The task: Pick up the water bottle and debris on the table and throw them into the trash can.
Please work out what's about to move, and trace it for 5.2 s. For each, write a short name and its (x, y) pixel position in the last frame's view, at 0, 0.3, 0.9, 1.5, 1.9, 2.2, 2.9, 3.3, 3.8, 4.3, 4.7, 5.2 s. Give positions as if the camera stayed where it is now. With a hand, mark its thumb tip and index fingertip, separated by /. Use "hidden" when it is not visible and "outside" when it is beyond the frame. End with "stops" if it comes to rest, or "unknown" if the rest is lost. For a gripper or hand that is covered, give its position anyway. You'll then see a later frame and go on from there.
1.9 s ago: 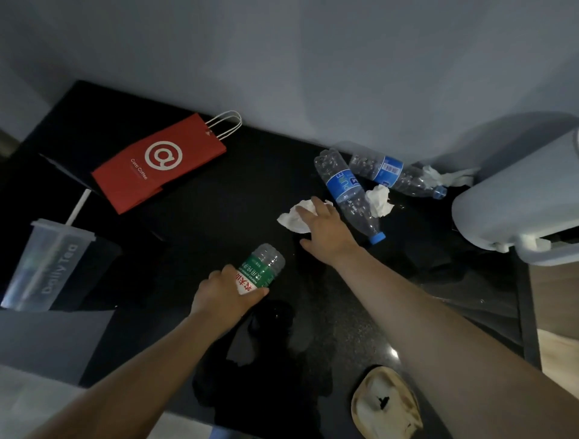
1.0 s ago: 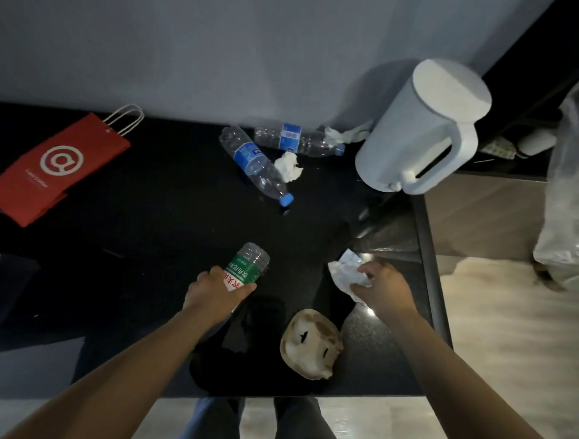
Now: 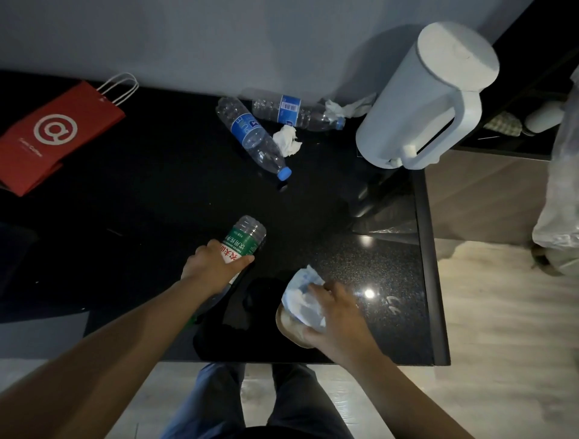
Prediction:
clear water bottle with green label: (228, 258) (229, 258) (244, 268) (389, 238) outside outside outside outside outside outside outside outside
crumpled white and blue tissue wad: (303, 295) (303, 291) (338, 269) outside hidden hidden hidden hidden hidden outside outside outside
brown cardboard cup holder: (293, 324) (293, 321) (318, 288) (555, 312) outside hidden hidden hidden outside outside outside outside
left hand: (253, 256)/(219, 253) (253, 256)/(218, 252) (270, 255)/(244, 258) (441, 224)/(404, 221) outside outside outside outside outside outside outside outside
right hand: (299, 323)/(306, 284) (292, 339)/(304, 289) (317, 301)/(335, 264) (531, 330)/outside unknown

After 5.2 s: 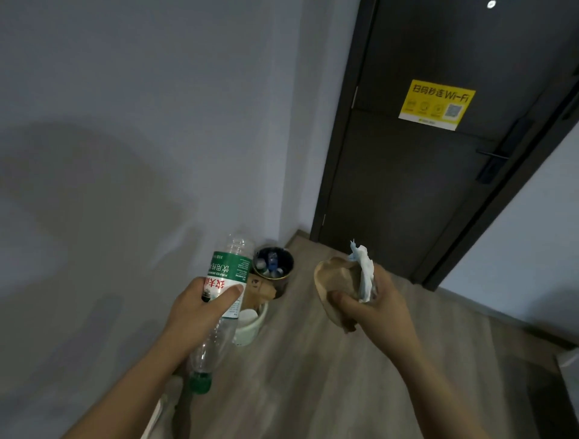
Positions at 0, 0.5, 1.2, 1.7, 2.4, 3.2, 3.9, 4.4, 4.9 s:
clear water bottle with green label: (221, 310) (236, 255) (241, 221) (250, 228) (240, 266) (231, 310) (224, 320) (234, 297) (265, 272)
crumpled white and blue tissue wad: (364, 271) (331, 213) (308, 189) (300, 189) (285, 220) (249, 275) (242, 299) (245, 291) (245, 291)
brown cardboard cup holder: (338, 289) (313, 200) (290, 165) (292, 168) (276, 201) (246, 262) (246, 279) (251, 263) (251, 263)
left hand: (237, 285)/(226, 285) (251, 225)/(242, 230) (252, 196)/(244, 200) (257, 204)/(250, 207) (246, 242)/(239, 247) (236, 286)/(230, 294) (231, 298)/(224, 305) (240, 275)/(231, 283) (273, 258)/(261, 262)
right hand: (334, 293)/(351, 262) (313, 225)/(323, 211) (295, 196)/(301, 187) (293, 195)/(294, 186) (281, 226)/(281, 221) (249, 280)/(249, 273) (240, 306)/(241, 294) (263, 277)/(261, 274) (293, 260)/(293, 257)

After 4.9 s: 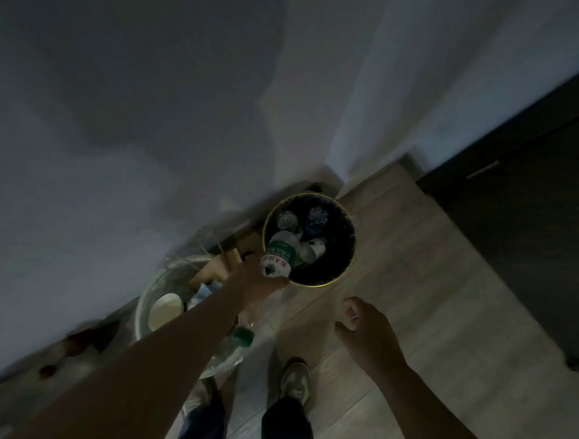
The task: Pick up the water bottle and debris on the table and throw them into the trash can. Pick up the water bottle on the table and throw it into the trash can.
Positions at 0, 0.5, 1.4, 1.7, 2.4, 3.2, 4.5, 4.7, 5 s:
clear water bottle with green label: (270, 276) (320, 251) (320, 251) hidden hidden hidden hidden hidden hidden
left hand: (287, 280)/(262, 261) (309, 271)/(300, 248) unknown
right hand: (334, 320)/(341, 298) (366, 322)/(373, 297) unknown

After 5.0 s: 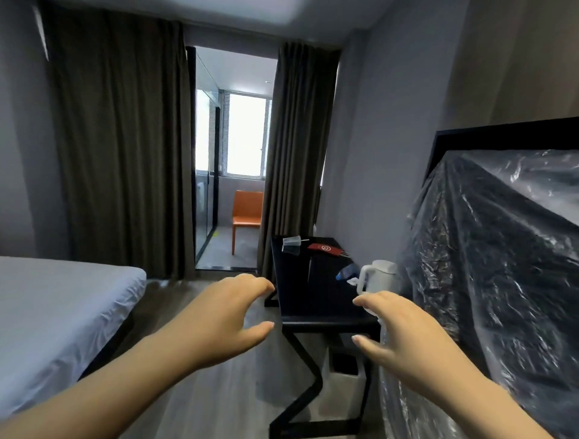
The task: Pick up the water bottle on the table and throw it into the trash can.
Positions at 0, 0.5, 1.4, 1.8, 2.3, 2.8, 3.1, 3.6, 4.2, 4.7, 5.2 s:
left hand: (278, 322)/(282, 283) (276, 248)/(278, 231) (256, 219)/(261, 211) (263, 218)/(268, 212) (286, 217)/(292, 213) (305, 221)/(312, 219) (310, 226)/(318, 224) (323, 236)/(332, 235) (338, 255)/(348, 256) (350, 265)/(356, 266) (348, 269)/(354, 268)
right hand: (349, 332)/(346, 295) (312, 256)/(313, 238) (276, 228)/(281, 220) (281, 227)/(286, 220) (301, 226)/(307, 222) (314, 231)/(320, 229) (313, 236)/(323, 234) (327, 246)/(337, 246) (346, 263)/(355, 265) (356, 269)/(365, 271) (361, 272)/(369, 273)

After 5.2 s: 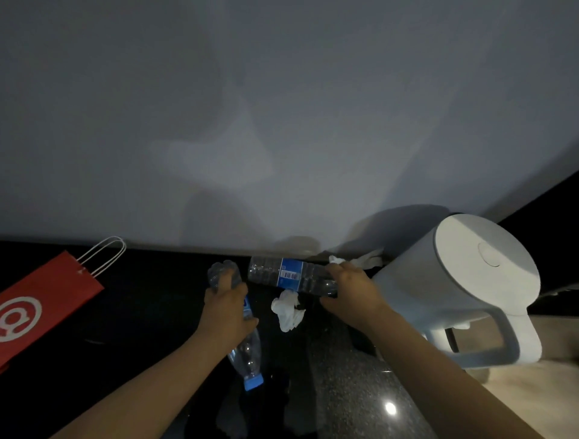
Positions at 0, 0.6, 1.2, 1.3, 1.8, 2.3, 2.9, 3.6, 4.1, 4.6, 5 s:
clear water bottle with blue label: (237, 321) (230, 325) (229, 328) (223, 334) (217, 345) (218, 341) (226, 337) hidden hidden hidden hidden
clear water bottle with blue label: (298, 276) (296, 275) (353, 343) (352, 351) (342, 355) (341, 354) (359, 353) hidden hidden hidden hidden
left hand: (260, 317)/(250, 288) (250, 325)/(245, 291) (248, 332)/(249, 298) (240, 340)/(251, 310) (234, 376)/(214, 307) (228, 378)/(193, 327) (239, 382)/(218, 340) unknown
right hand: (321, 293)/(323, 269) (304, 290)/(309, 262) (339, 359)/(368, 345) (339, 366)/(371, 352) (332, 377)/(373, 348) (326, 398)/(362, 360) (331, 403)/(373, 380) unknown

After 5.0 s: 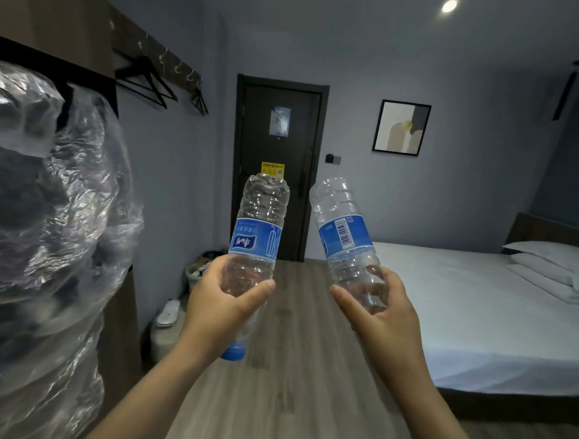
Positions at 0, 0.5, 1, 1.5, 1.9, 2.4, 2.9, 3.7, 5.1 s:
clear water bottle with blue label: (252, 261) (238, 209) (235, 192) (220, 181) (223, 185) (226, 183) (216, 188) (213, 221) (212, 252)
clear water bottle with blue label: (348, 248) (291, 204) (273, 186) (253, 177) (251, 180) (250, 181) (237, 185) (230, 214) (220, 246)
left hand: (271, 287)/(254, 262) (249, 220)/(238, 209) (242, 199)/(234, 192) (227, 185)/(220, 182) (228, 186)/(222, 186) (229, 184)/(224, 185) (219, 188)/(215, 189) (215, 221)/(210, 222) (213, 253)/(207, 254)
right hand: (339, 293)/(364, 265) (283, 224)/(299, 212) (269, 199)/(278, 192) (250, 186)/(257, 181) (249, 186)/(255, 184) (249, 187)/(253, 184) (236, 188)/(240, 187) (230, 216)/(233, 215) (220, 247)/(222, 247)

